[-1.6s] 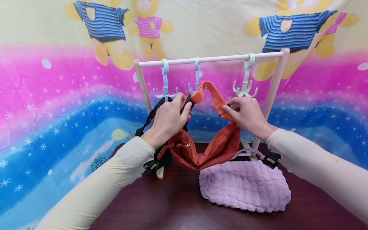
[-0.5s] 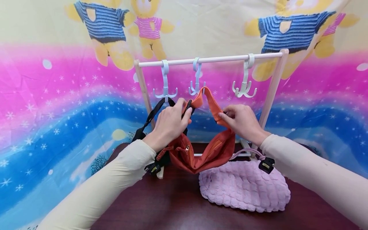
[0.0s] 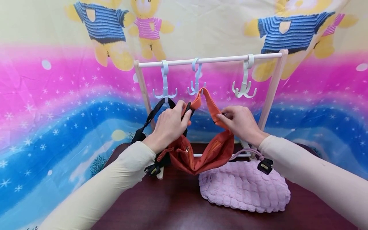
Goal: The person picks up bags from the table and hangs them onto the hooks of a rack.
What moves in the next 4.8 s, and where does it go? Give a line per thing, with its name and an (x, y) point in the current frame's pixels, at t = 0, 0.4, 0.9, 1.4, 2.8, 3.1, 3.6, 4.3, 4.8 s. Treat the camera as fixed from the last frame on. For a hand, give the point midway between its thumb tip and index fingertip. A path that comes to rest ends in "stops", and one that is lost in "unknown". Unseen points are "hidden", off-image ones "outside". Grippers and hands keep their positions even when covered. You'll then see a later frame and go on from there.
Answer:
right hand: (220, 115) (219, 116) (218, 117) stops

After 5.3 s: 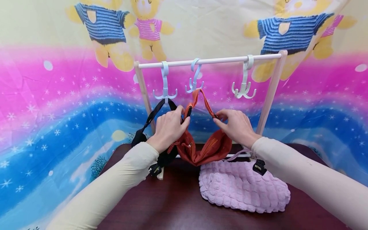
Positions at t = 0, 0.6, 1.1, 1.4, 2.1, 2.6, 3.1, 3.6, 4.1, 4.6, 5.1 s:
orange sling bag: (203, 150) (203, 149) (204, 149) (204, 149) (204, 144) (204, 142) (204, 136) stops
left hand: (189, 116) (189, 117) (189, 119) (189, 120) (191, 123) (194, 126) (196, 129) (201, 134) (205, 141) (211, 147) (215, 151)
right hand: (216, 119) (217, 119) (218, 119) (218, 119) (220, 120) (221, 125) (224, 129) (225, 136) (228, 142) (232, 146) (235, 147)

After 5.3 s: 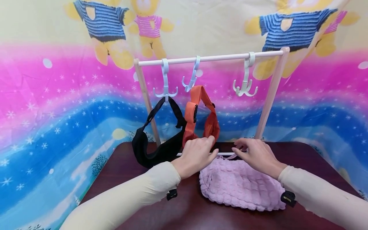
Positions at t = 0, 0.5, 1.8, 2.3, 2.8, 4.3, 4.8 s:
pink quilted handbag: (243, 184) (243, 184) (245, 184) (245, 185) (245, 189) (242, 203) (240, 205)
left hand: (217, 149) (219, 154) (221, 167) (220, 169) (218, 175) (212, 190) (211, 186)
right hand: (236, 148) (240, 153) (254, 160) (258, 168) (258, 174) (252, 186) (250, 185)

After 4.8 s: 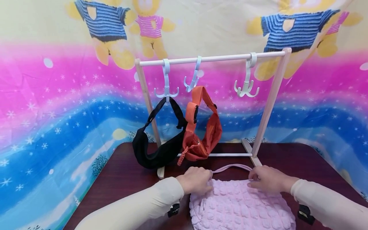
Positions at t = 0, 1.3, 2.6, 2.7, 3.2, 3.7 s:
left hand: (212, 187) (209, 175) (208, 186) stops
right hand: (251, 186) (258, 177) (262, 189) stops

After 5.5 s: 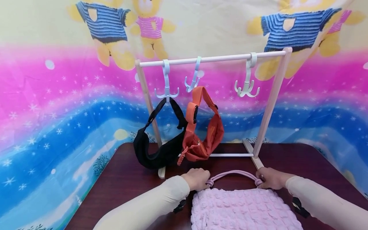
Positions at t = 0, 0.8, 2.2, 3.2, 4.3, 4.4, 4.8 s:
left hand: (209, 186) (210, 186) (215, 176) (219, 174) (219, 172) stops
right hand: (264, 187) (261, 187) (260, 178) (262, 174) (263, 171) stops

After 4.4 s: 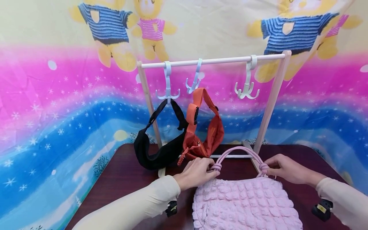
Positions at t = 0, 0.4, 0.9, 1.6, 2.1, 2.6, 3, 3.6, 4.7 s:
pink quilted handbag: (246, 204) (246, 204) (246, 203) (246, 200) (246, 199) (246, 196) (246, 193) (246, 187) (246, 173)
left hand: (219, 172) (219, 171) (218, 170) (220, 165) (220, 165) (220, 162) (220, 159) (221, 155) (224, 149)
right hand: (263, 172) (263, 171) (264, 168) (265, 164) (265, 161) (265, 157) (266, 154) (268, 149) (272, 142)

